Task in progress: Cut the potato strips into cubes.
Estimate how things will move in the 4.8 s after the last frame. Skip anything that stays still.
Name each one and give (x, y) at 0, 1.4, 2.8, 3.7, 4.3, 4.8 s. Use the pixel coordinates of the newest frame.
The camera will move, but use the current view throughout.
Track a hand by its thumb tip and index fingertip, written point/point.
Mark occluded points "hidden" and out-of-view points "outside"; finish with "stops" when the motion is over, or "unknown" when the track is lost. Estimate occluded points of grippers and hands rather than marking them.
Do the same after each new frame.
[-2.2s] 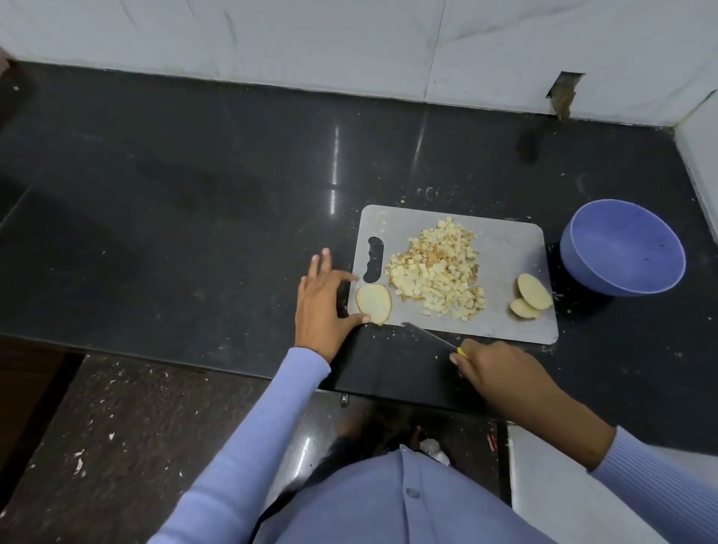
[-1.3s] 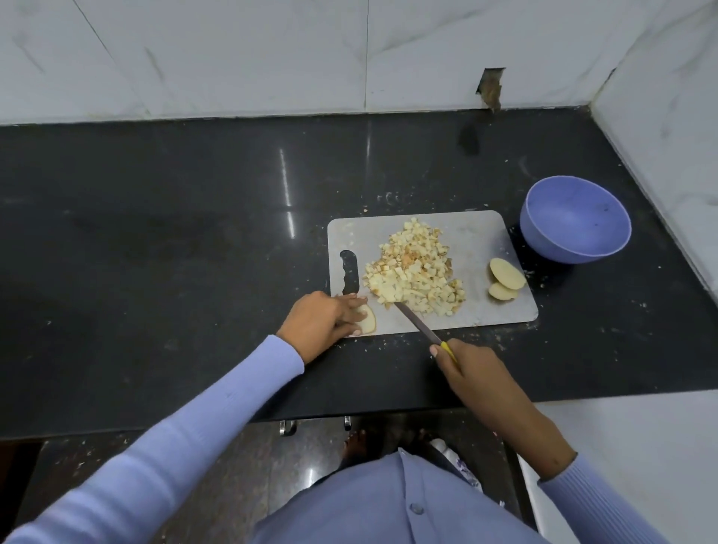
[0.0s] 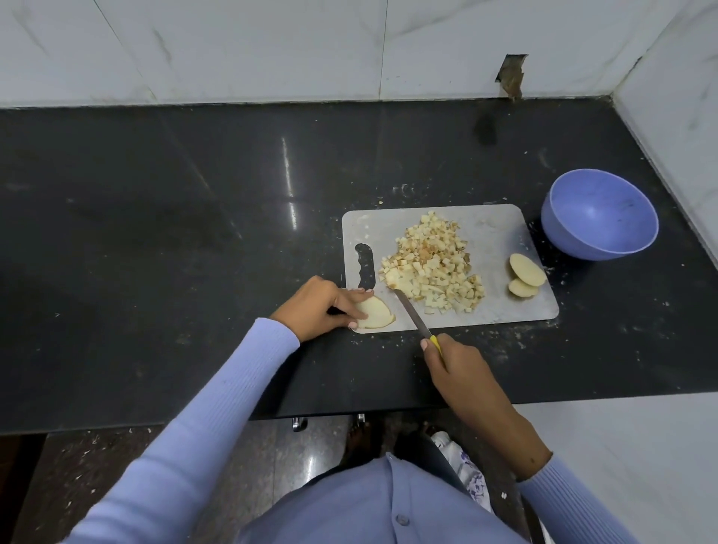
yellow-handled knife: (422, 326) (426, 352) (393, 321) (417, 341) (384, 324) (411, 360)
left hand: (354, 326)/(367, 313) (380, 327)/(379, 315) (375, 331)/(371, 319) (369, 332)/(371, 321) (367, 330)/(368, 323) (368, 331)/(371, 327)
right hand: (422, 338)/(435, 364) (430, 366)/(441, 380) (393, 327)/(402, 343) (421, 350)/(430, 372) (387, 330)/(395, 340) (415, 372)/(424, 380)

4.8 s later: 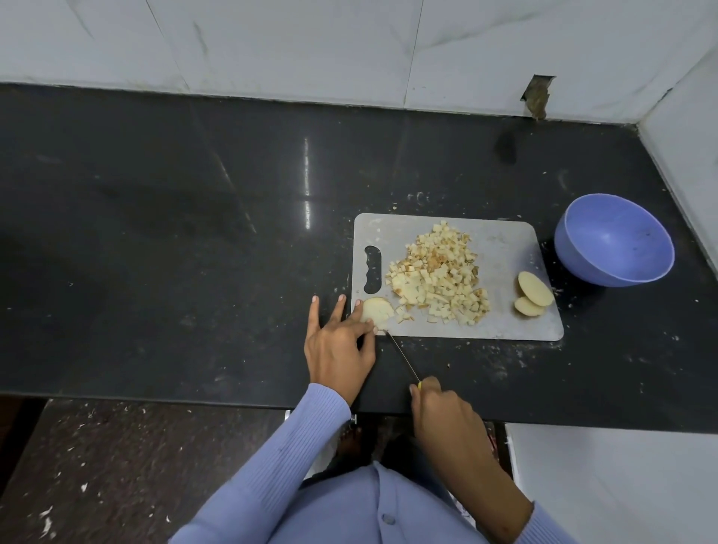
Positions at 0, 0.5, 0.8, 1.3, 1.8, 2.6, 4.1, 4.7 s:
yellow-handled knife: (408, 366) (400, 331) (382, 328) (406, 364) (393, 341) (381, 336) (395, 295) (453, 280)
thin potato slice: (377, 312) (373, 313) (374, 314) (374, 313) (375, 315) (376, 313) (383, 307) (393, 306)
left hand: (369, 333)/(373, 329) (368, 331)/(367, 324) (367, 329)/(368, 326) (368, 331)/(368, 333) (358, 329)/(358, 326) (363, 328)/(360, 327) (366, 318)/(373, 298) (366, 315)/(372, 291)
right hand: (412, 379)/(420, 387) (403, 337)/(412, 359) (384, 332)/(392, 345) (409, 375)/(417, 384) (397, 349)/(407, 371) (385, 342)/(393, 355) (378, 334)/(396, 325) (427, 303)/(444, 312)

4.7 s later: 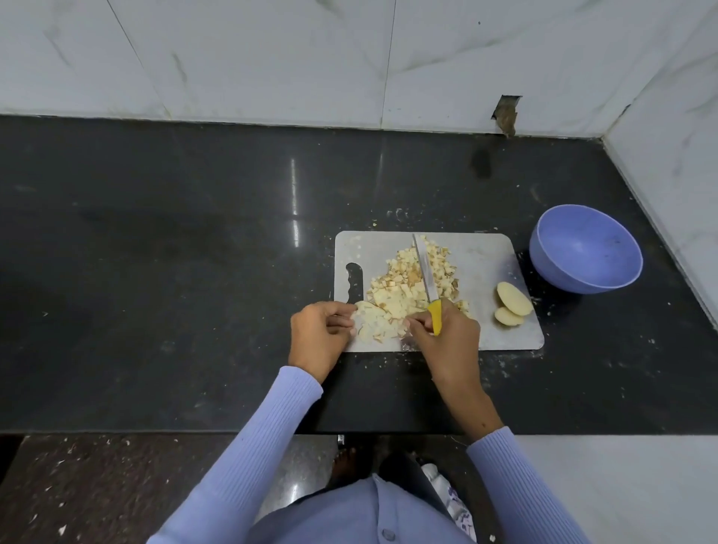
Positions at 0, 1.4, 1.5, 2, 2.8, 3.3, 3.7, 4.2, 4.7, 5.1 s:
yellow-handled knife: (432, 294) (461, 272) (478, 270) (587, 292) (549, 283) (533, 287) (539, 288) (485, 282) (416, 333) (436, 344)
thin potato slice: (375, 322) (411, 302) (420, 304) hidden hidden hidden hidden hidden hidden hidden
thick oval potato slice: (514, 298) (514, 298) (514, 298) (515, 300) (495, 275) (480, 282) (487, 258) (395, 304) (353, 327) (357, 330)
left hand: (348, 332)/(353, 308) (395, 291)/(398, 278) (414, 282)/(418, 275) (506, 297)/(520, 282) (481, 270)/(488, 271) (491, 292)/(478, 264) (478, 263)/(471, 272) (385, 289)/(381, 301) (339, 313)/(339, 318) (341, 314)/(344, 313)
right hand: (408, 317)/(424, 326) (443, 296)/(454, 303) (448, 295)/(464, 301) (556, 322)/(563, 323) (535, 313)/(535, 311) (521, 311)/(519, 307) (526, 312)/(525, 307) (475, 312)/(489, 315) (428, 340)/(440, 357) (448, 352)/(461, 368)

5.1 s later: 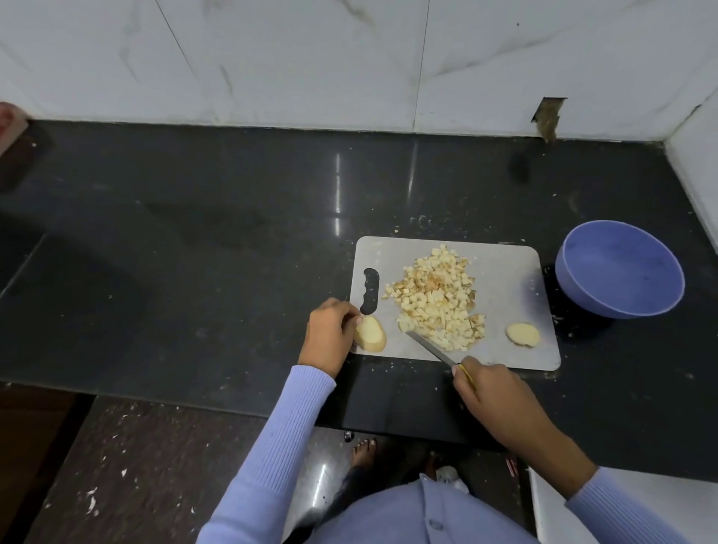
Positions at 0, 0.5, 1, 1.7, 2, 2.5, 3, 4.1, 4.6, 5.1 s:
yellow-handled knife: (442, 356) (401, 342) (412, 361) (400, 350) (418, 364) (398, 352) (388, 341) (384, 347) (410, 363) (381, 347)
left hand: (354, 318)/(357, 316) (379, 354)/(375, 341) (381, 353)/(374, 343) (378, 352)/(372, 345) (377, 353)/(370, 346) (377, 351)/(370, 347) (372, 352)/(367, 343) stops
right hand: (452, 365)/(464, 382) (403, 347)/(414, 359) (418, 375)/(428, 378) (404, 357)/(416, 363) (424, 375)/(437, 390) (402, 360)/(416, 370) (392, 343)/(404, 355) (390, 356)/(402, 361) (414, 370)/(432, 398) (386, 353)/(401, 359)

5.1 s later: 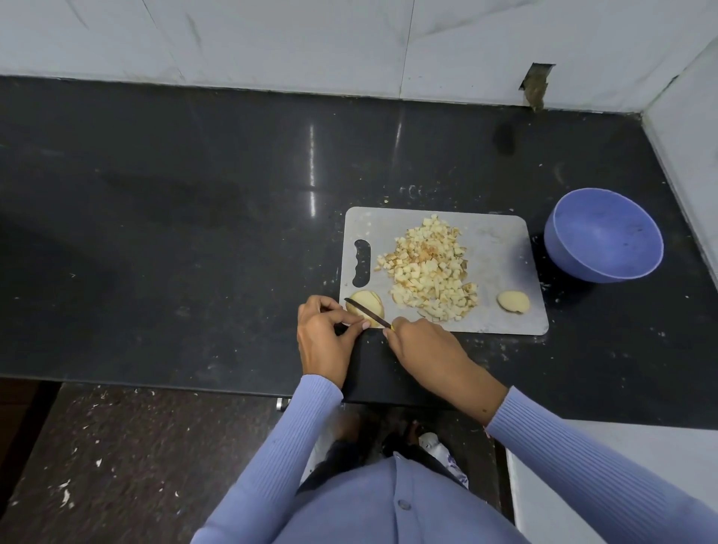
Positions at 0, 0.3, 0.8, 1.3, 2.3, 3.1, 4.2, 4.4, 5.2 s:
yellow-handled knife: (377, 319) (386, 325) (427, 344) (448, 335) (398, 313) (397, 318) (408, 333) (391, 319) (398, 335)
left hand: (365, 323)/(359, 320) (365, 322)/(359, 319) (366, 320)/(359, 314) (355, 314)/(375, 304) (372, 322)/(369, 321) (372, 324)/(371, 311) stops
right hand: (383, 324)/(397, 330) (393, 332)/(406, 339) (432, 349)/(448, 367) (453, 345)/(463, 374) (401, 323)/(411, 337) (401, 326)/(407, 347) (412, 344)/(420, 365) (393, 328)/(401, 346) (403, 345)/(411, 365)

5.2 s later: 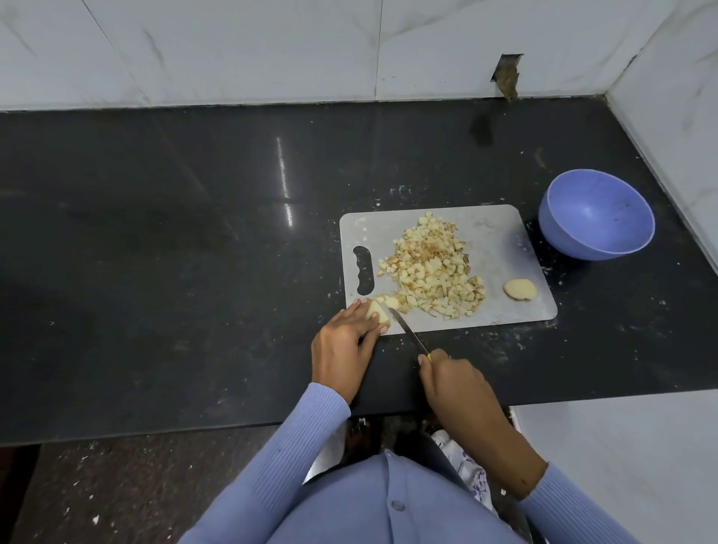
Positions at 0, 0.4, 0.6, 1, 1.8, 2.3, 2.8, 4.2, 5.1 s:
yellow-handled knife: (414, 339) (388, 320) (395, 331) (410, 338) (400, 349) (410, 355) (383, 331) (414, 337) (465, 294)
thick oval potato slice: (381, 313) (380, 311) (379, 312) (378, 311) (375, 312) (377, 312) (375, 312) (379, 308) (413, 287)
left hand: (380, 331)/(377, 317) (377, 332)/(372, 322) (378, 334)/(372, 322) (377, 332)/(373, 321) (370, 334)/(372, 330) (369, 332)/(370, 331) (364, 329)/(363, 327) (370, 330)/(357, 285) (401, 294)/(397, 270)
right hand: (421, 348)/(432, 368) (392, 326)/(401, 340) (401, 342)/(412, 353) (417, 348)/(426, 365) (404, 360)/(415, 367) (416, 366)/(430, 381) (388, 338)/(400, 349) (422, 345)/(441, 368) (463, 298)/(478, 325)

